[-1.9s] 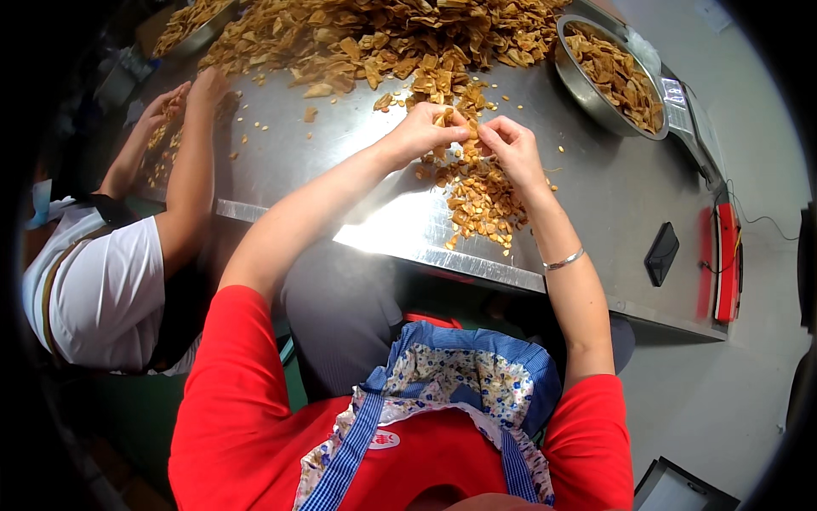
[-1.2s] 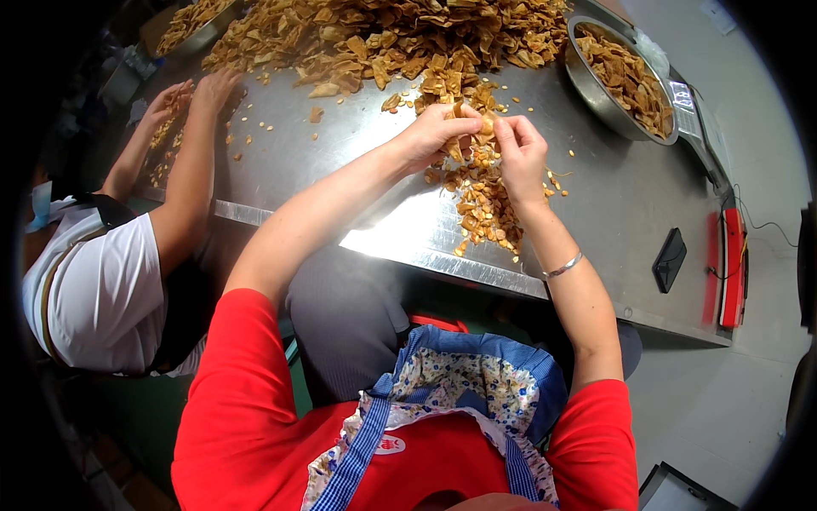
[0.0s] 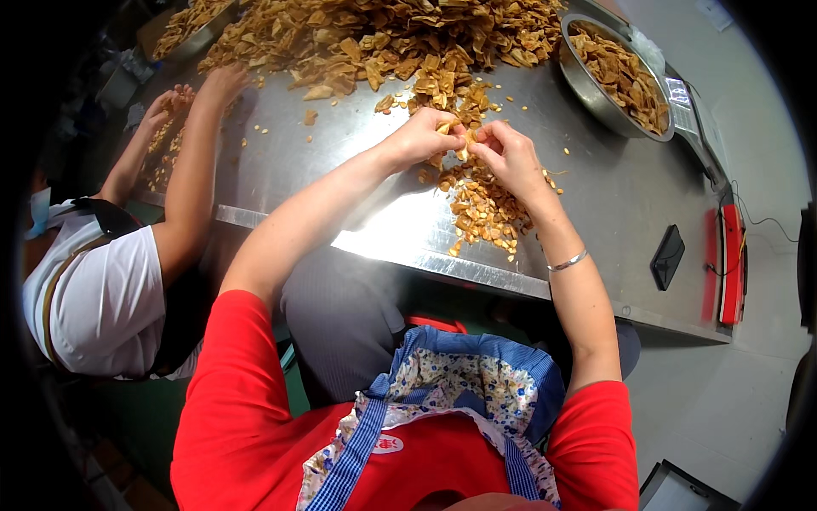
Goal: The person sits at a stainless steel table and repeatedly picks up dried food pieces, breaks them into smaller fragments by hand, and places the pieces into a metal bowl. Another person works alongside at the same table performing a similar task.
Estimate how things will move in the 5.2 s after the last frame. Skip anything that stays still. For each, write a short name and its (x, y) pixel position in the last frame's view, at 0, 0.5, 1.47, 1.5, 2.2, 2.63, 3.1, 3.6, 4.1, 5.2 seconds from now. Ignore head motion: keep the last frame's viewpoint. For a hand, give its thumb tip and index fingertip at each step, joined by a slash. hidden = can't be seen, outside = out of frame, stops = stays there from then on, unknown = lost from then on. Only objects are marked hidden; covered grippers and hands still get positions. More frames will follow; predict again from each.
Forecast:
handful of dried golden slices: (444, 130) (422, 119) (431, 137) (431, 137) (437, 110) (443, 126) (414, 113) (408, 113) (427, 135) (435, 106)
pale dried fruit slice: (466, 141) (442, 99) hidden hidden hidden hidden hidden hidden hidden hidden
small brown dried slice: hidden hidden (476, 100) (473, 100) (466, 117) (455, 133) hidden hidden hidden hidden
left hand: (465, 143)/(464, 143) (436, 101)/(442, 90) (456, 110)/(460, 112) (457, 109)/(462, 112) (461, 119)/(464, 110) (451, 142)/(453, 139) (430, 95)/(435, 91) (420, 89)/(418, 93) (455, 116)/(453, 111) (461, 117)/(458, 97)
right hand: (476, 146)/(485, 139) (519, 120)/(510, 119) (490, 101)/(485, 94) (487, 102)/(481, 94) (474, 114)/(468, 115) (462, 138)/(465, 137) (506, 110)/(501, 112) (486, 120)/(488, 116) (499, 104)/(494, 117) (474, 117)/(472, 127)

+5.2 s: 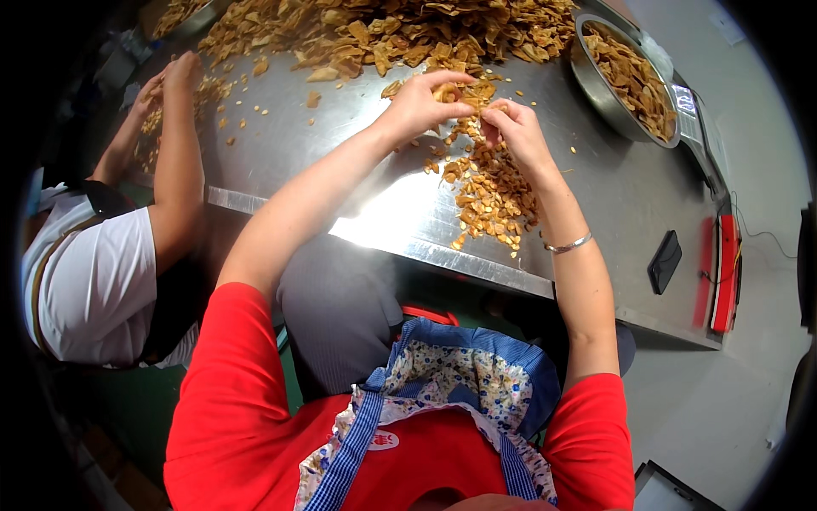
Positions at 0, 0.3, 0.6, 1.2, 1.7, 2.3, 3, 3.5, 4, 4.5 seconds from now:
handful of dried golden slices: (446, 95) (422, 104) (432, 121) (441, 91) (446, 90) (431, 103) (445, 96) (442, 119) (445, 123) (449, 116)
small brown dried slice: hidden (516, 98) (508, 95) (480, 102) (473, 101) hidden hidden hidden hidden hidden
left hand: (472, 108)/(470, 87) (444, 73)/(446, 84) (461, 93)/(452, 101) (471, 99)/(465, 101) (469, 98)/(468, 99) (452, 84)/(450, 80) (475, 104)/(469, 105) (462, 104)/(466, 102) (465, 103)/(465, 108) (475, 91)/(477, 98)
right hand: (485, 109)/(482, 119) (501, 98)/(494, 102) (496, 100)/(493, 90) (487, 108)/(491, 96) (478, 109)/(480, 111) (491, 110)/(486, 110) (474, 112)/(473, 109) (490, 103)/(479, 111) (470, 115)/(487, 114) (502, 97)/(503, 90)

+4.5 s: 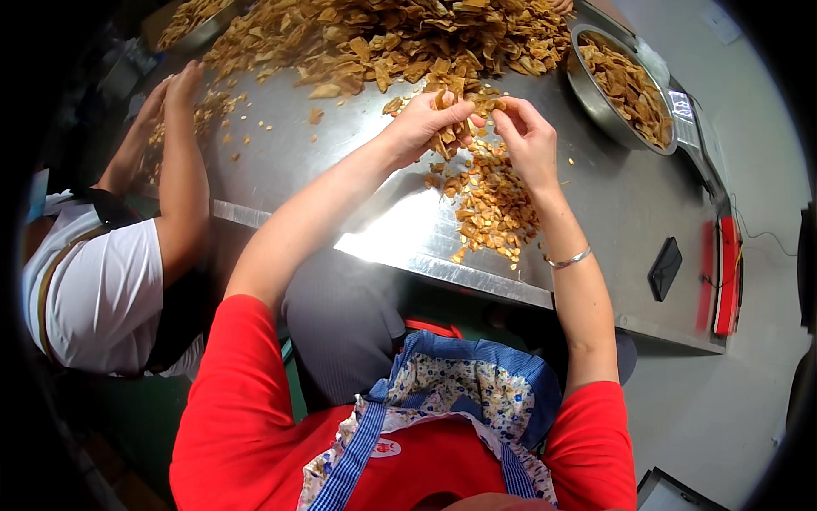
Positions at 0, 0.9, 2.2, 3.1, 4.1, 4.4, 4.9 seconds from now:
handful of dried golden slices: (447, 132) (447, 131) (447, 136) (436, 119) (570, 82) hidden hidden
golden dried fruit slice: (490, 105) (475, 115) (471, 123) hidden hidden hidden hidden
left hand: (471, 106)/(473, 113) (472, 109)/(467, 115) (469, 110)/(466, 116) (419, 73)/(455, 95) (423, 77)/(457, 93) (442, 73)/(478, 90) (403, 73)/(424, 84)
right hand: (498, 112)/(499, 105) (474, 128)/(485, 132) (481, 118)/(478, 140) (441, 139)/(470, 98) (580, 72)/(568, 73) (650, 71)/(656, 69) (633, 94)/(635, 91)

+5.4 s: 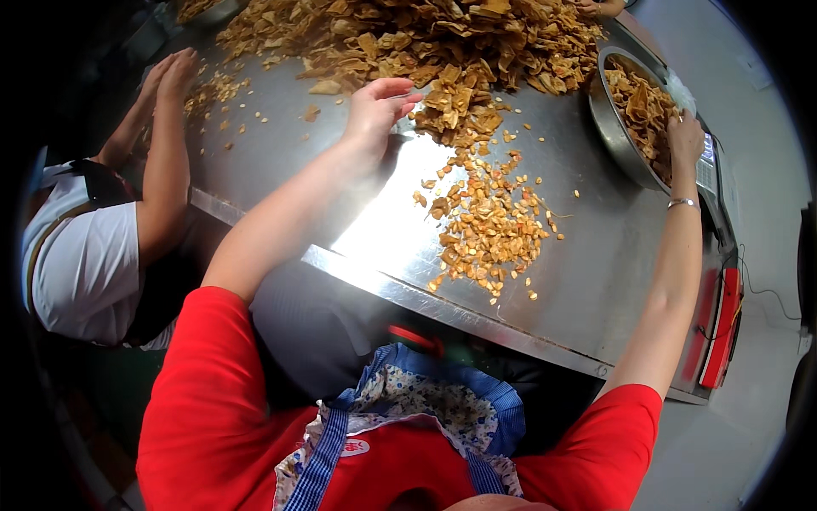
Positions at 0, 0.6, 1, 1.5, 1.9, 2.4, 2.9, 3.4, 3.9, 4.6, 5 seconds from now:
seedy dried fruit slice: hidden hidden hidden (506, 127) (496, 144) (481, 147) (489, 149) (490, 155) (482, 163) (488, 151) (482, 163)
left hand: (406, 96)/(411, 85) (454, 115)/(440, 79) (421, 75)/(432, 80) (417, 99)/(441, 76) (477, 137)/(486, 124) (474, 131)/(473, 123) (476, 146)/(479, 142) (480, 151)/(477, 159) (482, 161)/(462, 173) (479, 144)/(473, 155) (479, 147)/(474, 164)
right hand: (675, 118)/(684, 113) (466, 113)/(472, 129) (527, 113)/(529, 109) (513, 124)/(515, 118) (505, 153)/(511, 139) (495, 142)/(485, 161) (502, 143)/(504, 171) (501, 154)/(510, 179) (484, 167)/(497, 189) (485, 153)/(482, 171) (494, 165)/(497, 184)

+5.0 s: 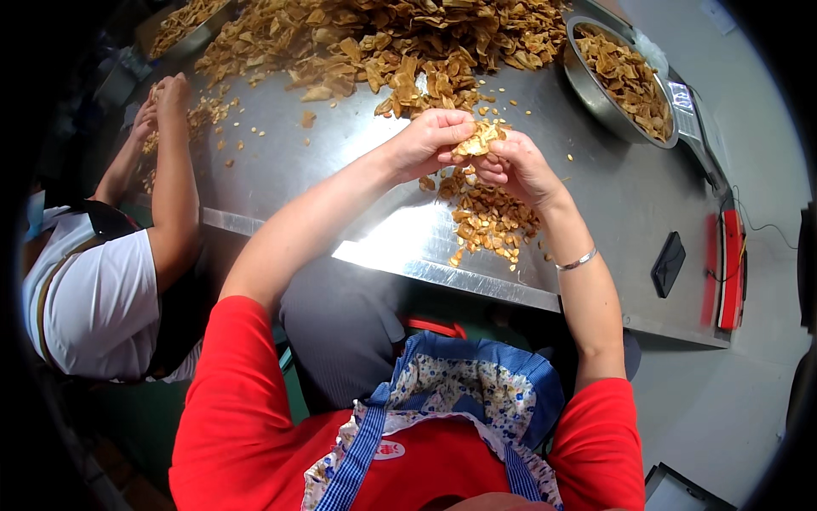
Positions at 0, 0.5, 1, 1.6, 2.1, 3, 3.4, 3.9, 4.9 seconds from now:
seedy dried fruit slice: (479, 139) (476, 128) (475, 124) (422, 97) hidden hidden hidden hidden hidden
left hand: (473, 125)/(471, 141) (468, 131)/(460, 132) (462, 114)/(464, 120) (421, 89)/(422, 79) (463, 109)/(460, 128) (469, 131)/(466, 131) (474, 115)/(461, 134) (471, 117)/(465, 128) (448, 110)/(451, 113)
right hand: (490, 139)/(495, 156) (472, 135)/(490, 147) (497, 118)/(500, 143) (462, 143)/(474, 132) (481, 130)/(484, 122) (480, 129)/(470, 133) (474, 130)/(479, 134) (483, 121)/(476, 130) (487, 108)/(482, 116)

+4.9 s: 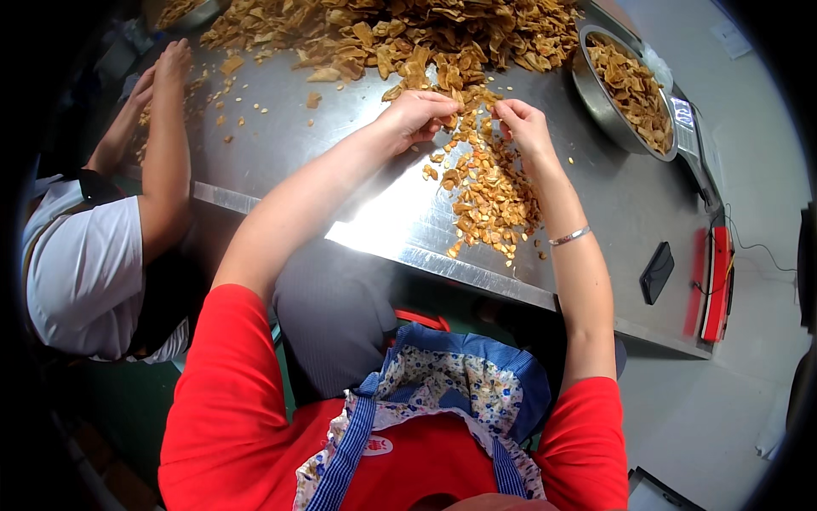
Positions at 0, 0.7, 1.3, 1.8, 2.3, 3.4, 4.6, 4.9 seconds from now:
left hand: (456, 103)/(459, 106) (450, 101)/(453, 102) (466, 122)/(467, 125) (450, 107)/(452, 102) (466, 106)/(461, 114) (467, 108)/(465, 106) (441, 89)/(436, 91) (461, 102)/(463, 101)
right hand: (495, 104)/(489, 112) (495, 125)/(496, 122) (495, 133)/(492, 122) (494, 103)/(495, 92) (498, 99)/(495, 97) (494, 112)/(489, 112) (481, 99)/(480, 95) (486, 104)/(478, 105)

